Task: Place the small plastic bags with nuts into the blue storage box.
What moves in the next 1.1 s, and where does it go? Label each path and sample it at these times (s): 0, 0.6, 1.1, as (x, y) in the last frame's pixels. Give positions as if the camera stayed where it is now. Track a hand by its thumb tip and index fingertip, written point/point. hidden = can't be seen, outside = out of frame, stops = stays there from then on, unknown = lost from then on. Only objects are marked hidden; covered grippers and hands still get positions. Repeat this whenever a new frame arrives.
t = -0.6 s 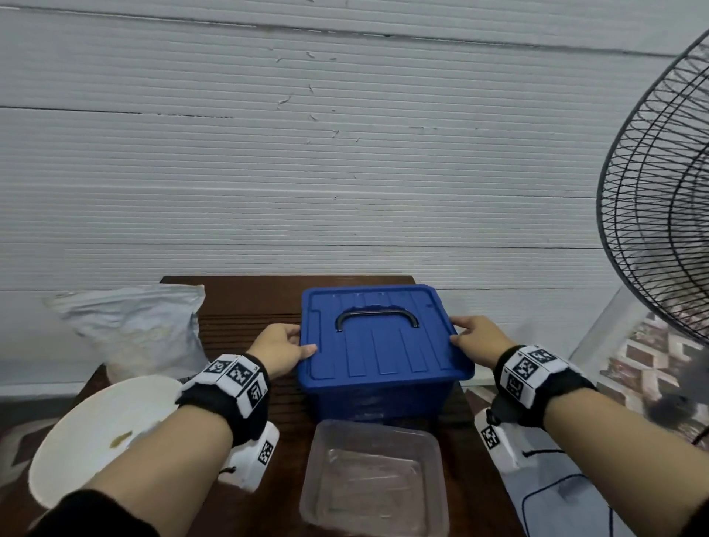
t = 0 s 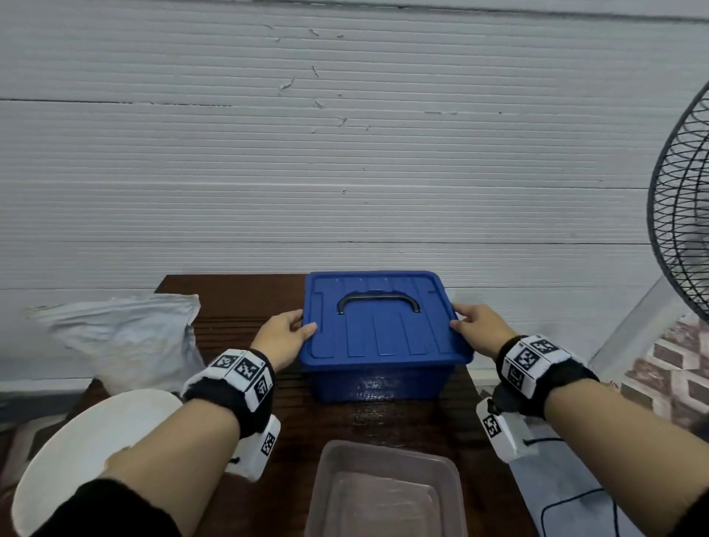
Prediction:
clear plastic container: (385, 498) (393, 495) (390, 445)
left hand: (313, 325)/(305, 314) (267, 462)/(264, 450) (244, 488)/(248, 471)
right hand: (451, 325)/(446, 311) (443, 472)/(463, 482) (435, 456)/(437, 461)

